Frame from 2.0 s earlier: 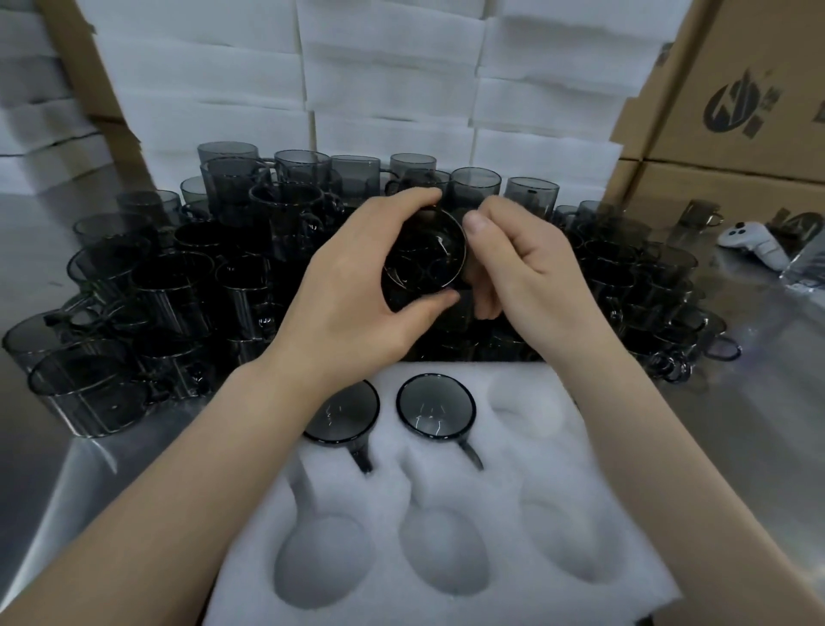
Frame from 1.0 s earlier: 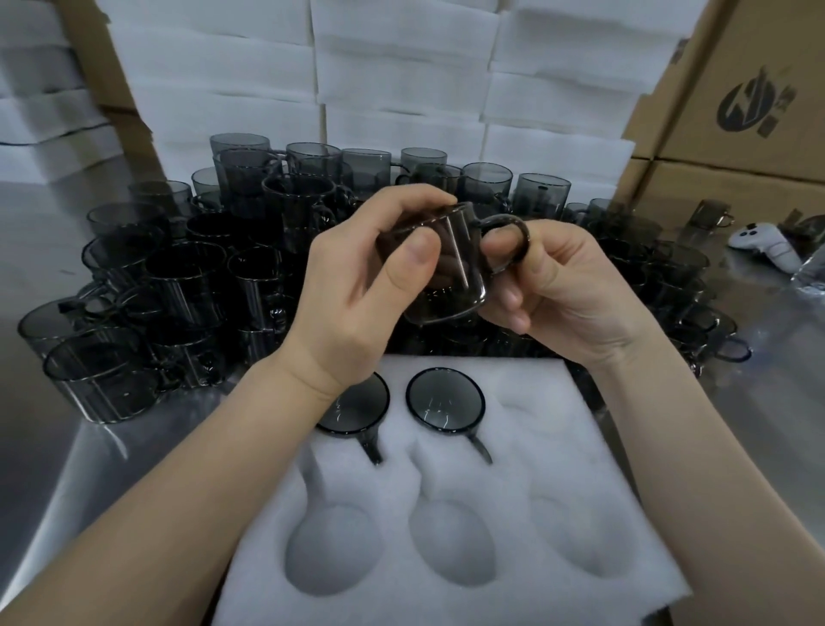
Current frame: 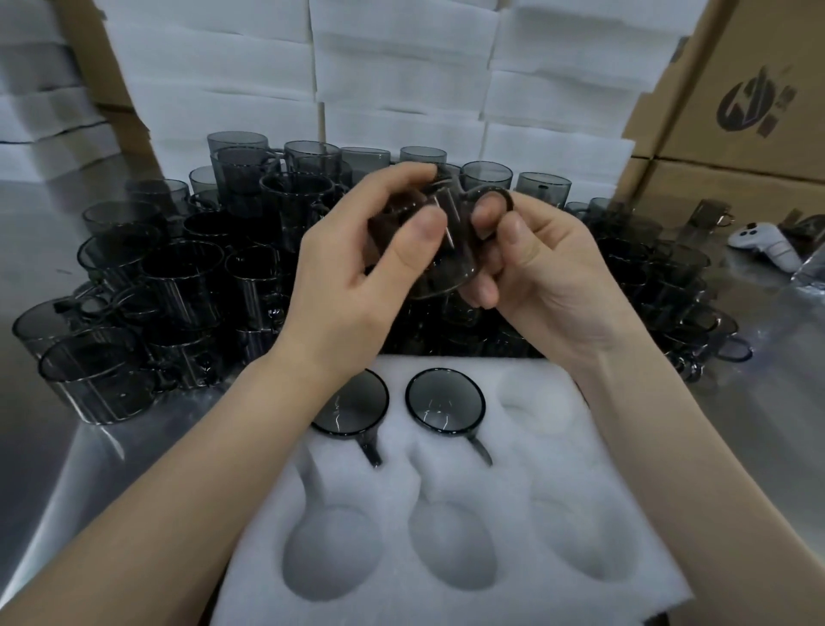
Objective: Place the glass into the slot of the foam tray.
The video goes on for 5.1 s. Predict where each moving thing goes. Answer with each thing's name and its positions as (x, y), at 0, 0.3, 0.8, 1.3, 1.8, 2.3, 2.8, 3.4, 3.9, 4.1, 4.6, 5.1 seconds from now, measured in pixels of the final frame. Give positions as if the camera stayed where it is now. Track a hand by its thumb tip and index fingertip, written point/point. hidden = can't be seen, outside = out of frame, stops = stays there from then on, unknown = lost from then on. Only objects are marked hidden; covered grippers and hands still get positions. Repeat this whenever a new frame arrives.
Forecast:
smoky gray glass mug: (429, 240) (442, 248) (449, 222) (460, 253) (446, 222) (451, 255) (455, 277) (464, 243) (465, 246) (480, 259) (461, 253) (473, 270)
left hand: (429, 204)/(435, 168) (432, 209)/(451, 175) (464, 268)/(416, 184) (467, 302)/(468, 204) (474, 267)/(439, 170) (449, 299)/(459, 174) (472, 286)/(467, 168) (490, 289)/(451, 148) (465, 281)/(455, 164) (469, 276)/(473, 178) (490, 284)/(450, 150) (467, 292)/(491, 169)
right hand: (507, 217)/(474, 223) (535, 202)/(490, 237) (490, 198)/(460, 164) (471, 206)/(492, 213) (502, 231)/(460, 165) (458, 236)/(481, 222) (458, 206)/(413, 221) (444, 225)/(450, 169) (494, 191)/(455, 172) (495, 184)/(454, 190) (470, 205)/(432, 200) (476, 198)/(418, 214)

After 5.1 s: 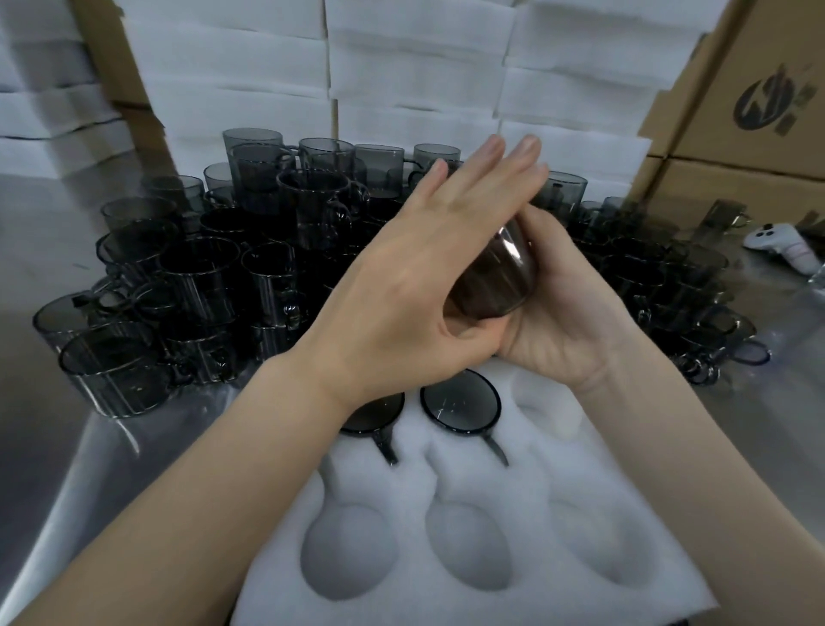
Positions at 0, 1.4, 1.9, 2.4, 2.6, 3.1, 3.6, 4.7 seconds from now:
smoky gray glass mug: (491, 268) (563, 389) (548, 382) (522, 397) (520, 398) (556, 401) stops
smoky gray glass mug: hidden (480, 287) (480, 287) (480, 287) (480, 287) (480, 287) (495, 242) (473, 240)
left hand: (485, 290)/(512, 166) (391, 264)/(454, 230) (401, 264)/(458, 257) (411, 264)/(462, 265) (416, 266)/(466, 270) (401, 272)/(436, 288) (449, 280)/(451, 254) (477, 279)/(460, 191)
right hand: (495, 196)/(437, 211) (554, 393)/(548, 338) (528, 397)/(527, 368) (509, 399)/(470, 324) (502, 408)/(465, 324) (501, 276)/(492, 250) (485, 250)/(509, 235) (519, 205)/(487, 201)

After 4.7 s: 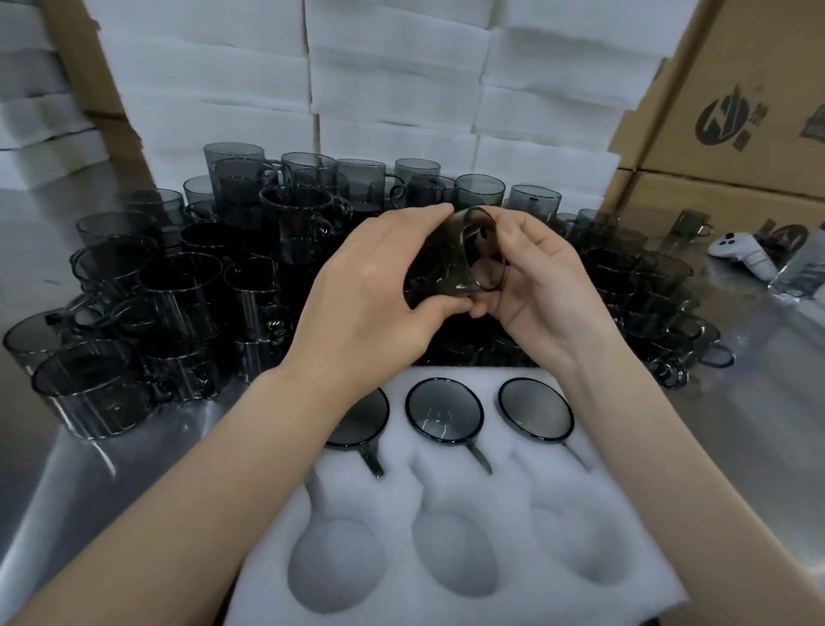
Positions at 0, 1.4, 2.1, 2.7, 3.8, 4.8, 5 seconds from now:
smoky gray glass mug: (454, 256) (446, 253) (418, 225) (467, 263) (468, 254) (455, 271) (452, 271)
left hand: (459, 292)/(440, 208) (456, 269)/(448, 169) (404, 196)/(411, 198) (497, 307)/(465, 203) (478, 307)/(457, 201) (464, 307)/(463, 207) (475, 297)/(458, 192)
right hand: (497, 222)/(466, 218) (474, 224)/(496, 277) (473, 248)/(452, 235) (530, 185)/(520, 268) (497, 216)/(466, 211) (434, 257)/(437, 223) (457, 228)/(449, 235)

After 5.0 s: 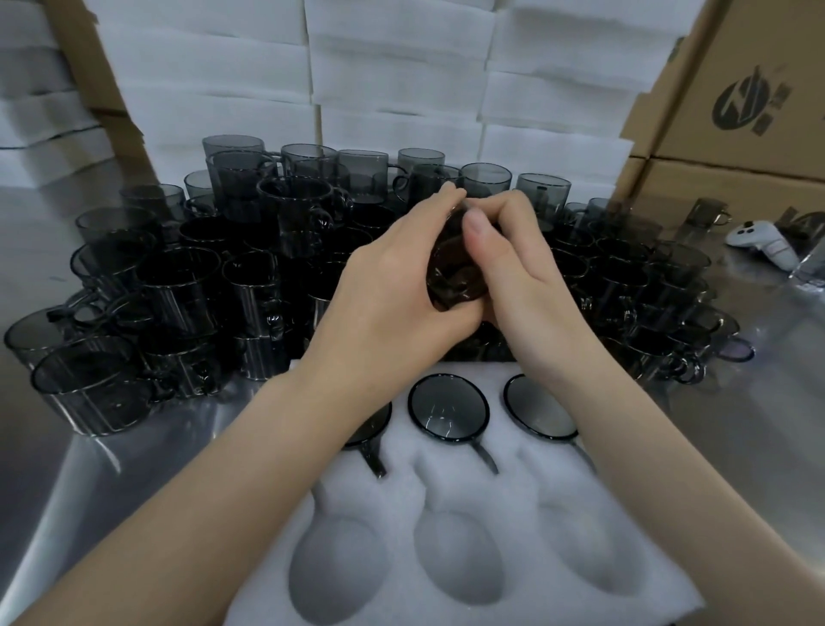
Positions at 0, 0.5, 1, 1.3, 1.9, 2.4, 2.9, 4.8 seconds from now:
smoky gray glass mug: (455, 262) (484, 266) (465, 268) (480, 294) (459, 270) (464, 284) (472, 286) hidden
left hand: (480, 289)/(461, 180) (476, 290)/(484, 185) (492, 302)/(459, 171) (498, 323)/(518, 221) (509, 316)/(460, 171) (488, 326)/(483, 206) (489, 327)/(493, 179) (476, 303)/(491, 329)
right hand: (460, 217)/(451, 224) (486, 192)/(422, 206) (475, 212)/(437, 226) (471, 224)/(450, 243) (462, 233)/(423, 207) (473, 228)/(432, 209) (470, 220)/(435, 208) unknown

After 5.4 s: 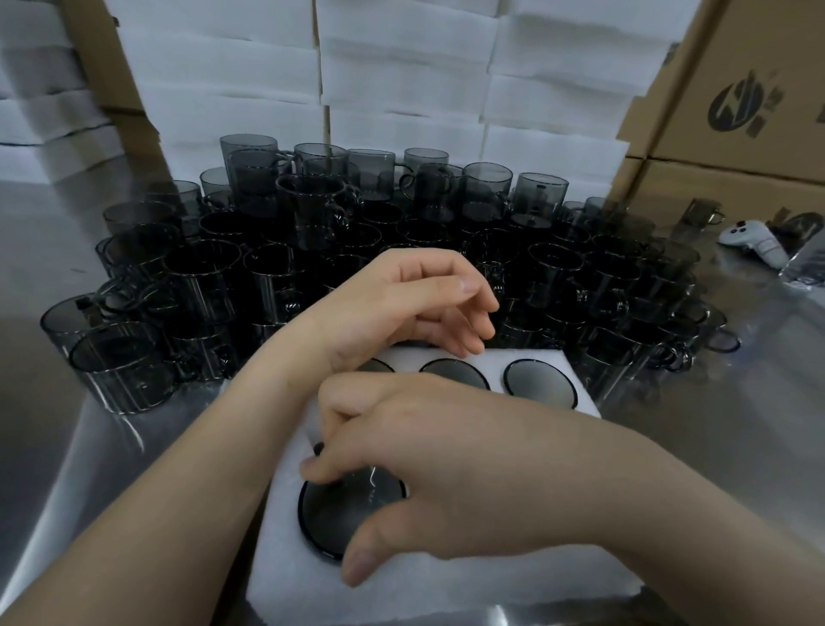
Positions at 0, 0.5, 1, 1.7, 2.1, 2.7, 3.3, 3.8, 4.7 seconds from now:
smoky gray glass mug: (496, 259) (496, 259) (493, 260) (434, 234) (459, 254) (450, 226) (468, 247) (457, 214) (453, 241)
left hand: (477, 286)/(492, 310) (481, 307)/(483, 333) (483, 308)/(485, 328) (466, 259)/(439, 167) (475, 292)/(461, 195) (471, 263)/(439, 168) (490, 285)/(474, 191) (483, 245)/(441, 170) (467, 281)/(453, 164)

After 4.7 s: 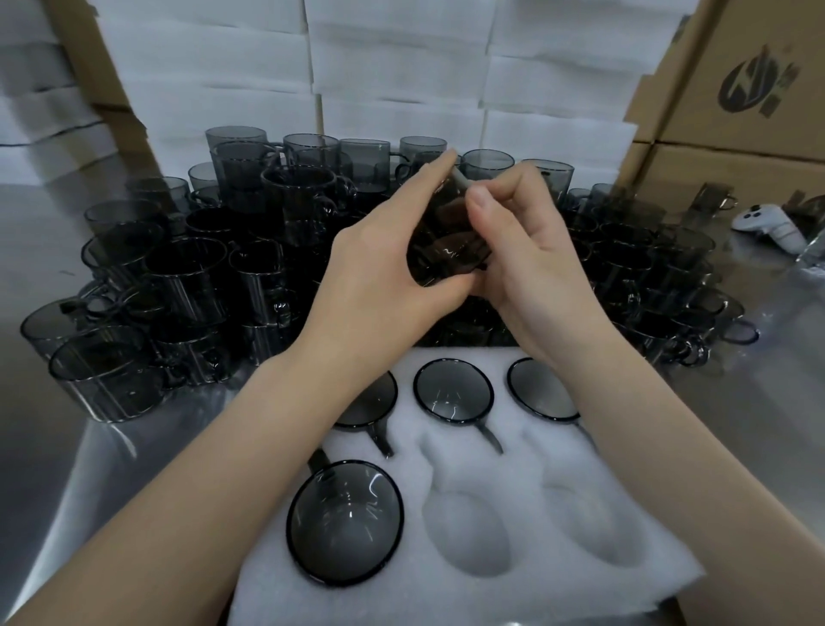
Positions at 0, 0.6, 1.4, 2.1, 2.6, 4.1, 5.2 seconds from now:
smoky gray glass mug: (449, 232) (485, 250) (473, 253) (480, 269) (483, 258) (407, 203) (475, 244)
left hand: (466, 275)/(448, 149) (479, 296)/(517, 165) (475, 289)/(488, 170) (464, 308)/(508, 184) (473, 298)/(504, 179) (446, 197)/(424, 132) (508, 300)/(485, 173)
right hand: (463, 196)/(467, 209) (499, 180)/(404, 213) (480, 188)/(436, 188) (493, 213)/(458, 177) (494, 196)/(461, 187) (493, 197)/(466, 226) (500, 179)/(503, 208)

